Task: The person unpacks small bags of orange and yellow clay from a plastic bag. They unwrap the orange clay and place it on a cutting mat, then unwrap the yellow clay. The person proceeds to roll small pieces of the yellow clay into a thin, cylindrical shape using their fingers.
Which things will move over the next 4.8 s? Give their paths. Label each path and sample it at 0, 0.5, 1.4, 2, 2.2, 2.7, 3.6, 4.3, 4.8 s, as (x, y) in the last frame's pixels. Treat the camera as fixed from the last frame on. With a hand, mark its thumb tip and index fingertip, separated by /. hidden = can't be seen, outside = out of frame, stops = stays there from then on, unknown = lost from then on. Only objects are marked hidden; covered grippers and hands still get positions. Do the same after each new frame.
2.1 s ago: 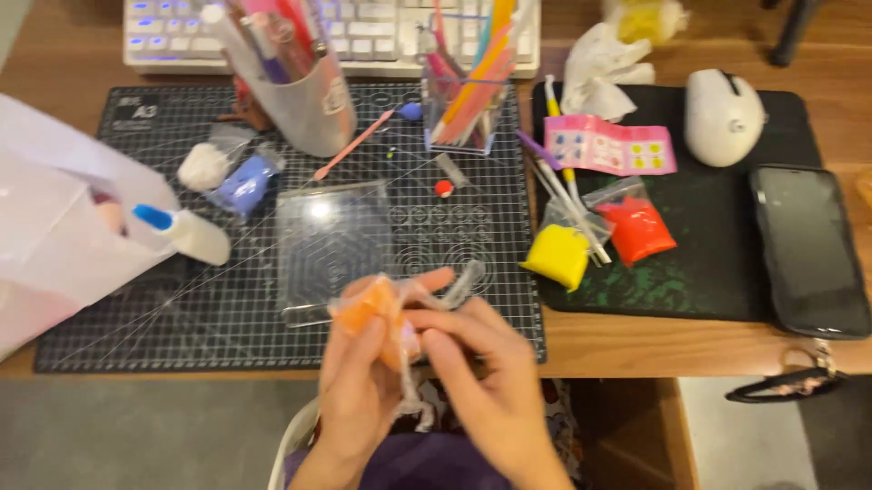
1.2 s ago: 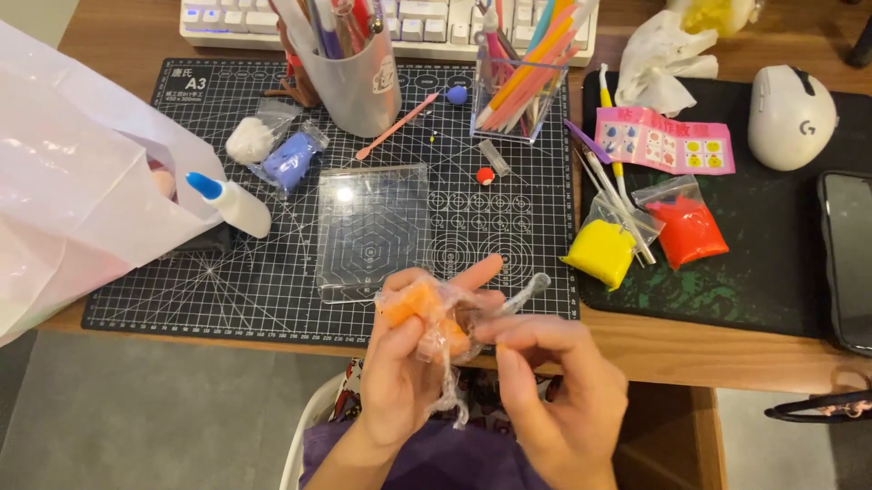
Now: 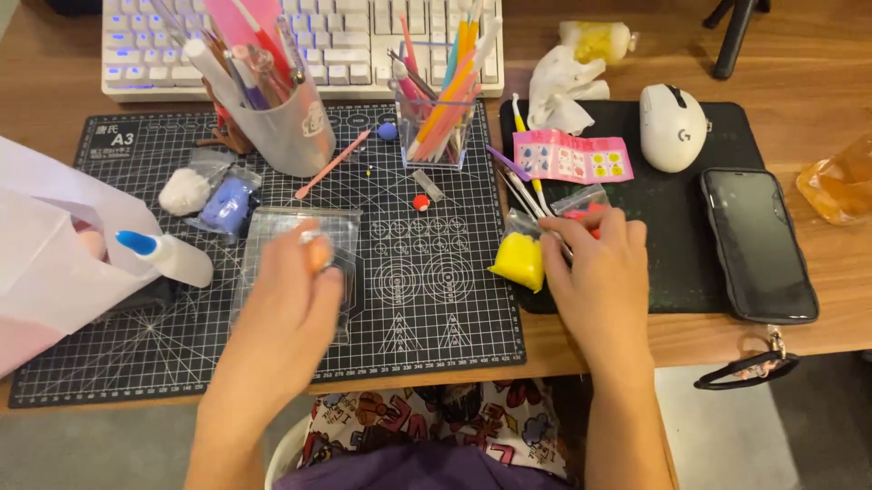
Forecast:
zip bag of yellow clay: (522, 257) (512, 268) (449, 302) (450, 301) (427, 313) (432, 312) (442, 350) (430, 338) (434, 321)
left hand: (324, 264)/(324, 244) (336, 277)/(318, 223) (437, 345)/(441, 342) (433, 338)/(427, 344) (447, 351)/(420, 377) (441, 345)/(420, 381) (468, 373)/(456, 319) (472, 358)/(446, 298) (443, 299)/(460, 298)
right hand: (552, 238)/(548, 216) (554, 249)/(552, 245) (445, 355)/(461, 368) (447, 347)/(457, 356) (448, 366)/(462, 377) (457, 354)/(470, 387) (475, 352)/(466, 337) (509, 299)/(495, 309) (515, 281)/(507, 305)

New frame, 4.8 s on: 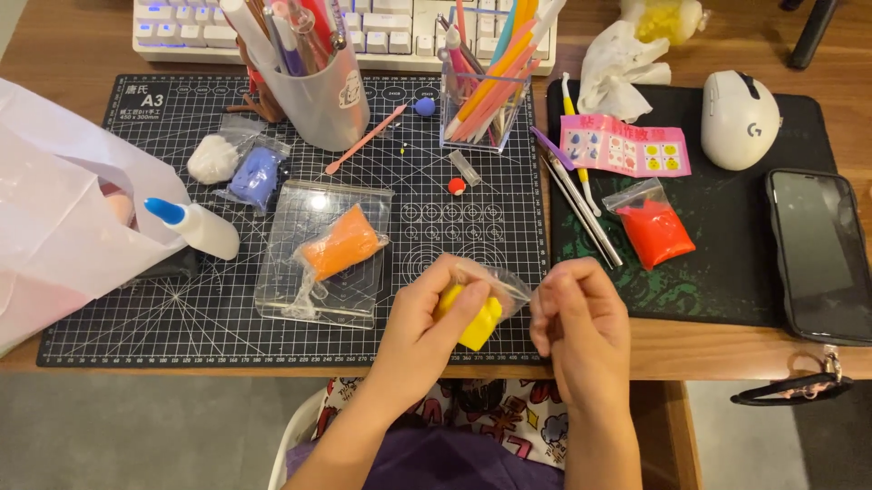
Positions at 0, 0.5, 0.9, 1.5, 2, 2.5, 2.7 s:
zip bag of yellow clay: (476, 312) (471, 290) (483, 294) (486, 303) (489, 306) (490, 299) (518, 273)
tiny piece of yellow clay: (555, 290) (561, 288) (566, 287) (523, 300) hidden hidden hidden
left hand: (486, 289)/(502, 288) (495, 301)/(500, 244) (494, 314)/(504, 239) (508, 332)/(514, 258) (509, 333)/(518, 265) (512, 324)/(524, 256) (536, 300)/(558, 219)
right hand: (560, 274)/(549, 299) (549, 284)/(545, 259) (575, 277)/(561, 295) (537, 311)/(532, 297) (519, 310)/(518, 305) (520, 294)/(519, 283) (545, 269)/(547, 263)

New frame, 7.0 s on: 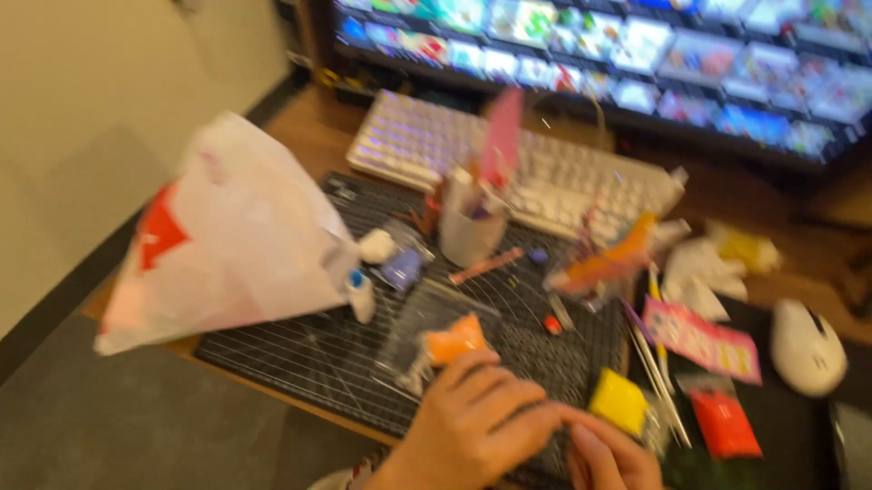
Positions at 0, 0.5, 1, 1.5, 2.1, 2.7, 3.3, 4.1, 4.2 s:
tiny piece of yellow clay: hidden hidden hidden (591, 416) hidden hidden (598, 413) (611, 399) (607, 403)
left hand: (561, 422)/(561, 411) (580, 384)/(574, 397) (582, 384)/(590, 384) (590, 407)/(596, 392) (581, 398)/(579, 404) (582, 394)/(591, 393) (594, 404)/(600, 398) (610, 396)/(616, 385) (605, 394)/(613, 383)

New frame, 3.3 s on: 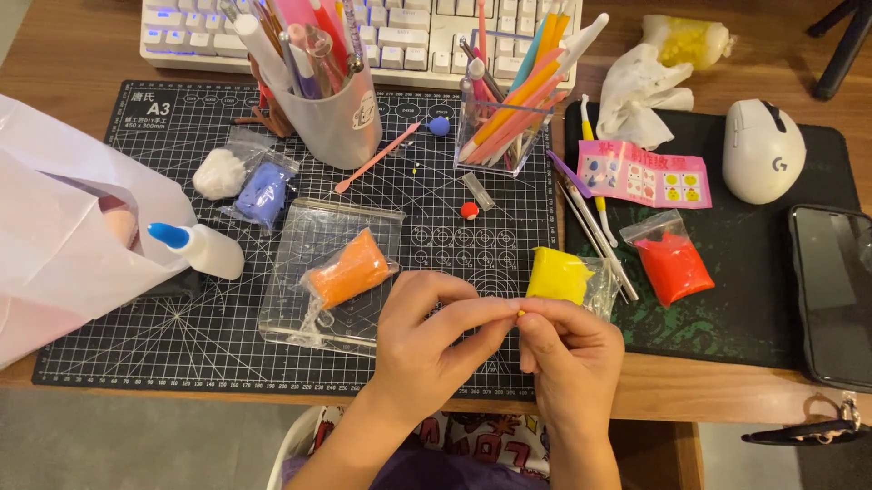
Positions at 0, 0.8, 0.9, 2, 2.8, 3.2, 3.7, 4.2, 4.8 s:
tiny piece of yellow clay: (520, 313) (530, 295) (527, 301) (536, 290) (519, 300) (510, 305) (516, 312) (523, 316) (528, 312)
left hand: (509, 310)/(512, 303) (523, 299)/(527, 284) (517, 297)/(523, 282) (508, 303)/(531, 285) (506, 307)/(513, 297) (501, 306)/(509, 296) (505, 311)/(509, 295) (513, 320)/(513, 307) (511, 322)/(512, 301)
right hand: (524, 316)/(519, 303) (543, 305)/(537, 293) (535, 304)/(531, 292) (542, 295)/(541, 291) (524, 307)/(519, 305) (521, 313)/(528, 305) (521, 315)/(530, 310) (527, 316)/(536, 313) (534, 311)/(538, 311)

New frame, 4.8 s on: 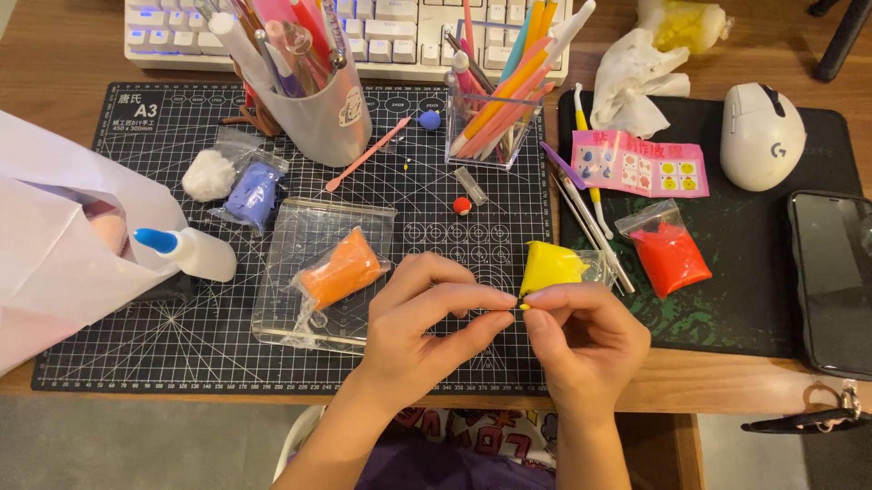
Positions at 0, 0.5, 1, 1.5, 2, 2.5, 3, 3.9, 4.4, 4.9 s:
tiny piece of yellow clay: (525, 306) (523, 305) (524, 299) (525, 294) (524, 293) (522, 291) (516, 292) (506, 296) (500, 301) (493, 304)
left hand: (506, 317)/(506, 297) (504, 312)/(512, 291) (503, 306)/(515, 289) (506, 315)/(510, 289) (507, 314)/(510, 288) (503, 318)/(510, 285) (496, 311)/(506, 283) (492, 296)/(503, 290) (492, 301)/(499, 295) (490, 304)/(493, 301)
right hand: (531, 305)/(535, 305) (526, 303)/(532, 300) (528, 303)/(531, 297) (531, 299)/(540, 291) (531, 297)/(540, 294) (530, 294)/(535, 293) (523, 292)/(528, 294) (512, 295)/(519, 297) (510, 302)/(514, 298) (502, 308)/(505, 304)

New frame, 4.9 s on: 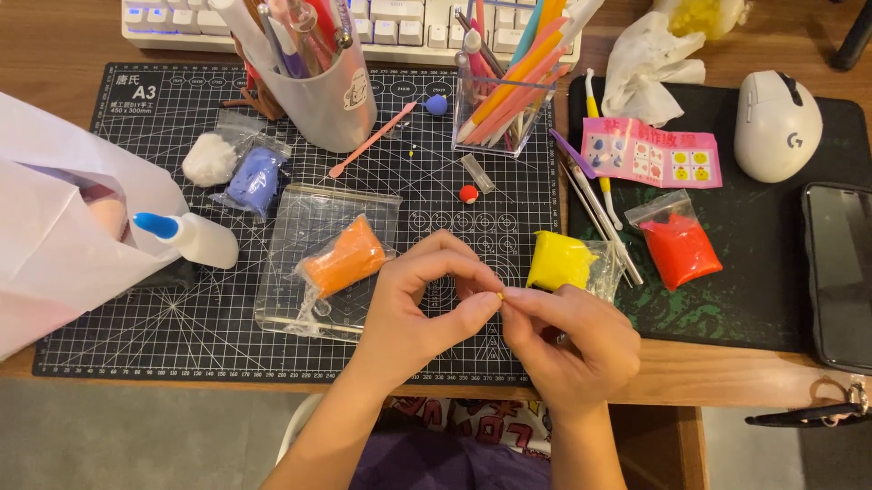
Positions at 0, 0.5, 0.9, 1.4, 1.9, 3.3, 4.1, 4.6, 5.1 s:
tiny piece of yellow clay: (500, 295) (493, 316) (502, 337) (506, 333) (516, 330) hidden (531, 295) (531, 295) (526, 289)
left hand: (498, 295)/(501, 292) (492, 316)/(490, 309) (503, 330)/(496, 324) (503, 324)/(501, 325) (518, 325)/(512, 318) (510, 312)/(522, 301) (513, 310)/(519, 289) (513, 310)/(521, 287) (512, 308)/(518, 282)
right hand: (509, 299)/(512, 295) (518, 311)/(535, 294) (530, 327)/(515, 316) (515, 333)/(511, 327) (520, 324)/(516, 323) (528, 315)/(523, 305) (538, 303)/(545, 297) (532, 303)/(542, 295) (534, 292)/(539, 291)

